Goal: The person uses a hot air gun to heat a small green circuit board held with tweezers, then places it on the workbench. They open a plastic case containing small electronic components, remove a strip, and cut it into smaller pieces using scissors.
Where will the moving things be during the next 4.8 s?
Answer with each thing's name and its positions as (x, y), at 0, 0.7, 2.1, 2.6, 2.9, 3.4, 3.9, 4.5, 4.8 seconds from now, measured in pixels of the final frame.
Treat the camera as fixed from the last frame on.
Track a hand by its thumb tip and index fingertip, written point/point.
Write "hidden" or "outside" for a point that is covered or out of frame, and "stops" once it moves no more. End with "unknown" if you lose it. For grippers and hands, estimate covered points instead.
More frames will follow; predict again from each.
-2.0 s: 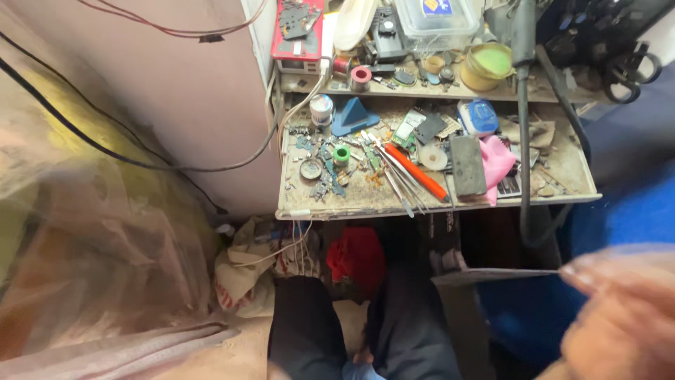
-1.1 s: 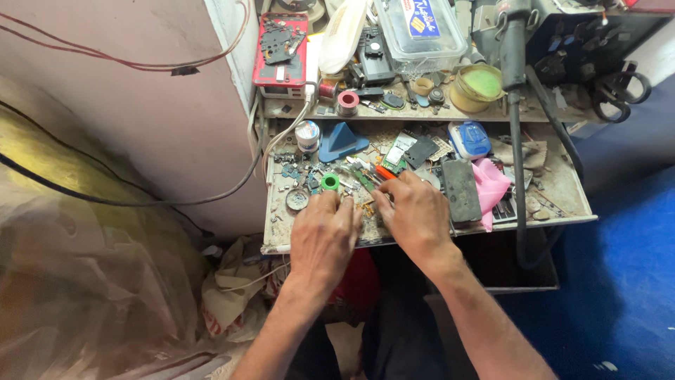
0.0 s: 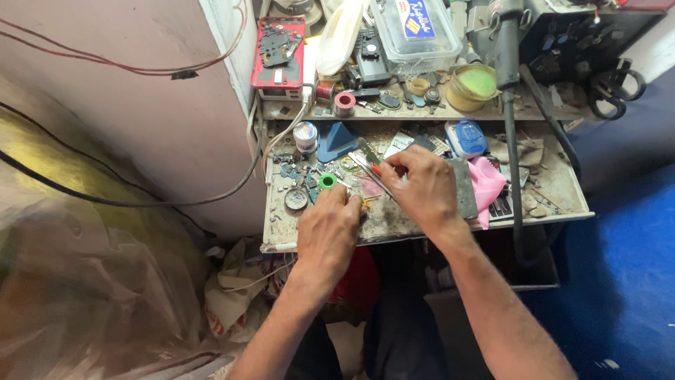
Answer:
small green circuit board: (370, 155) (406, 168) (380, 203) stops
small round metal lid: (296, 199) (296, 199) (288, 187) (260, 205) (265, 210) (270, 215) (296, 202) stops
left hand: (353, 213)/(354, 208) (358, 191)/(354, 194) (290, 198)/(265, 163) (268, 217)/(240, 184) (271, 223)/(245, 190) (276, 228)/(252, 192) (293, 209)/(273, 170) (281, 220)/(274, 218) (282, 224)/(273, 222)
right hand: (381, 167)/(387, 165) (420, 185)/(421, 185) (316, 217)/(326, 206) (306, 218)/(315, 195) (313, 210)/(323, 194) (320, 207)/(329, 176) (351, 189)/(358, 178) (362, 211)/(365, 204) (344, 210)/(351, 204)

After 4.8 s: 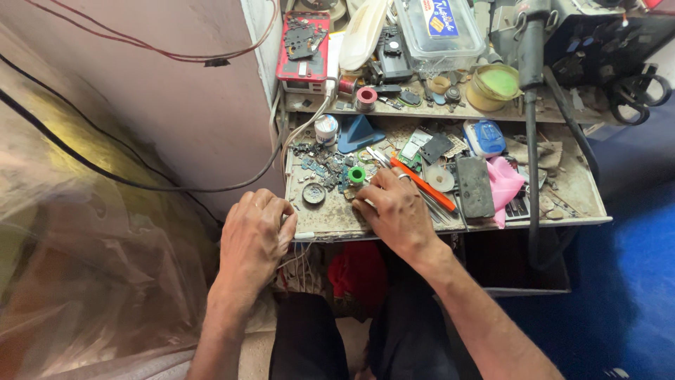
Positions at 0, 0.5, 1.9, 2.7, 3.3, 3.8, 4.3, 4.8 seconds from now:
small green circuit board: (398, 196) (398, 196) (398, 196) (398, 196) (398, 196) (400, 204) (402, 211) (400, 224)
left hand: (296, 216)/(288, 213) (256, 281)/(250, 269) (327, 283)/(329, 269) (337, 232)/(334, 217) (318, 266)/(314, 251) (359, 232)/(366, 208) (382, 218)/(386, 210) (393, 218)/(396, 217)
right hand: (357, 205)/(364, 200) (404, 237)/(410, 233) (441, 310)/(441, 310) (445, 199)/(450, 193) (411, 212)/(418, 203) (405, 209)/(410, 208) (405, 215)/(407, 206) (416, 217)/(412, 215)

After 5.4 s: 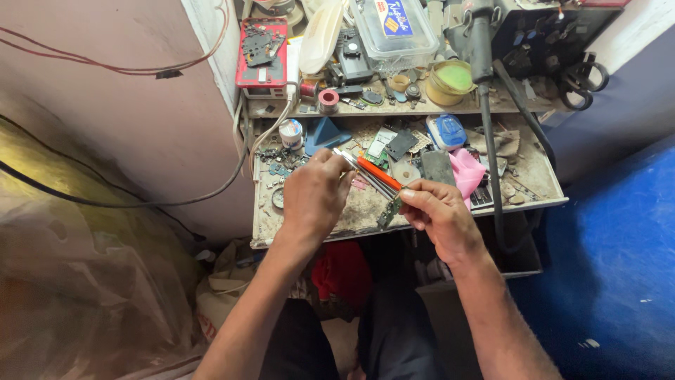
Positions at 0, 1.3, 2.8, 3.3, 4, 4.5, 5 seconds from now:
small green circuit board: (389, 213) (352, 242) (355, 240) (346, 244) (345, 253) stops
left hand: (353, 174)/(345, 172) (343, 251)/(339, 223) (343, 255)/(333, 233) (338, 256)/(328, 236) (338, 265)/(330, 241) (340, 265)/(330, 236) (339, 256)/(329, 248)
right hand: (408, 194)/(401, 200) (369, 266)/(361, 255) (377, 255)/(368, 252) (366, 262)/(364, 253) (366, 267)/(363, 256) (365, 270)/(362, 259) (432, 199)/(446, 181)

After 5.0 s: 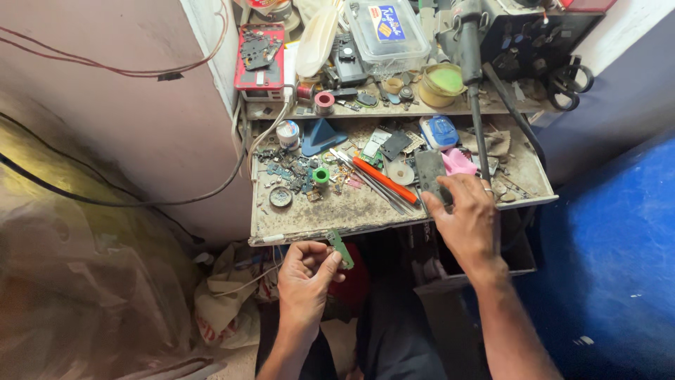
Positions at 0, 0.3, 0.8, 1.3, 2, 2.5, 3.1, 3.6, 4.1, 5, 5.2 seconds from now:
dark grey rectangular block: (432, 177) (432, 177) (416, 170) (358, 208) (341, 221) stops
metal tweezers: (387, 192) (387, 192) (387, 192) (387, 192) (387, 192) (387, 192) (385, 189) (397, 180) (390, 189) (353, 217) (351, 219)
left hand: (336, 255)/(327, 248) (335, 250)/(331, 244) (332, 248)/(326, 243) (333, 247)/(324, 243) (331, 245)/(318, 245) (323, 259)/(313, 257) (323, 294)/(322, 289) (331, 296)/(335, 293) (340, 247)/(350, 249) (342, 252)/(348, 247) (343, 253)/(349, 248)
right hand: (427, 198)/(440, 181) (424, 198)/(445, 172) (424, 197)/(435, 168) (373, 230)/(375, 197) (360, 238)/(351, 204) (392, 198)/(389, 182) (396, 203)/(404, 197) (415, 194)/(422, 193) (399, 229)/(383, 209) (353, 243)/(351, 205) (353, 243)/(351, 203)

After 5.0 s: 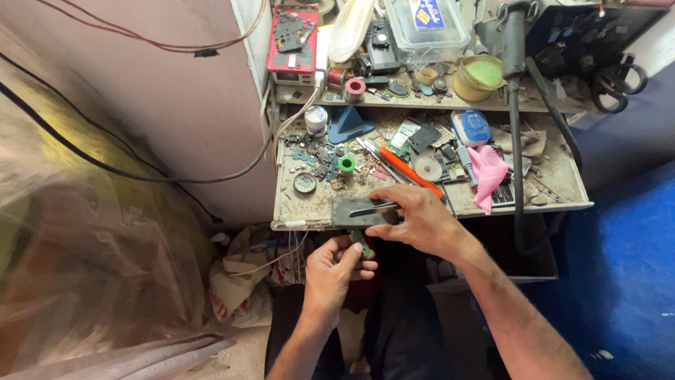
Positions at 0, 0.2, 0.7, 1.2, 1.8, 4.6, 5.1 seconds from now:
metal tweezers: (374, 209) (373, 211) (373, 211) (390, 279) (349, 350) hidden hidden
hot air gun: (514, 34) (514, 34) (514, 34) (514, 34) (514, 34) (514, 34) outside
left hand: (358, 244)/(364, 239) (359, 245)/(365, 240) (348, 242)/(361, 241) (320, 302)/(316, 283) (335, 362)/(339, 350) unknown
right hand: (370, 235)/(371, 197) (371, 235)/(371, 195) (369, 238)/(370, 192) (402, 294)/(399, 280) (385, 353)/(384, 319) (526, 81)/(546, 74) (485, 61)/(507, 54)

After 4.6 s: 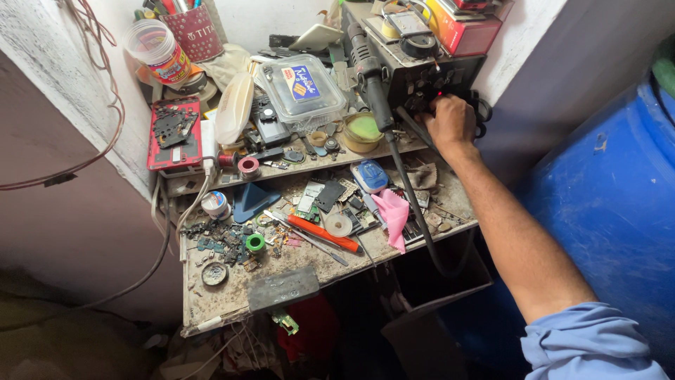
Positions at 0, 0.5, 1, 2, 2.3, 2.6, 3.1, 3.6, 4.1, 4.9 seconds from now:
metal tweezers: hidden hidden hidden hidden (332, 356) (276, 346) (287, 332) (284, 330) stops
hot air gun: (370, 72) (369, 68) (385, 43) (387, 351) (422, 337) (306, 326) (226, 299) (197, 306) (199, 304) (187, 306)
right hand: (416, 115)/(429, 107) (374, 108)/(392, 99) (408, 89)/(416, 84) (431, 363)/(424, 314) (500, 291)/(480, 264) (392, 229)/(394, 217) (320, 232)/(331, 220) (311, 232)/(323, 223) (303, 237)/(320, 231) (297, 237)/(313, 234)

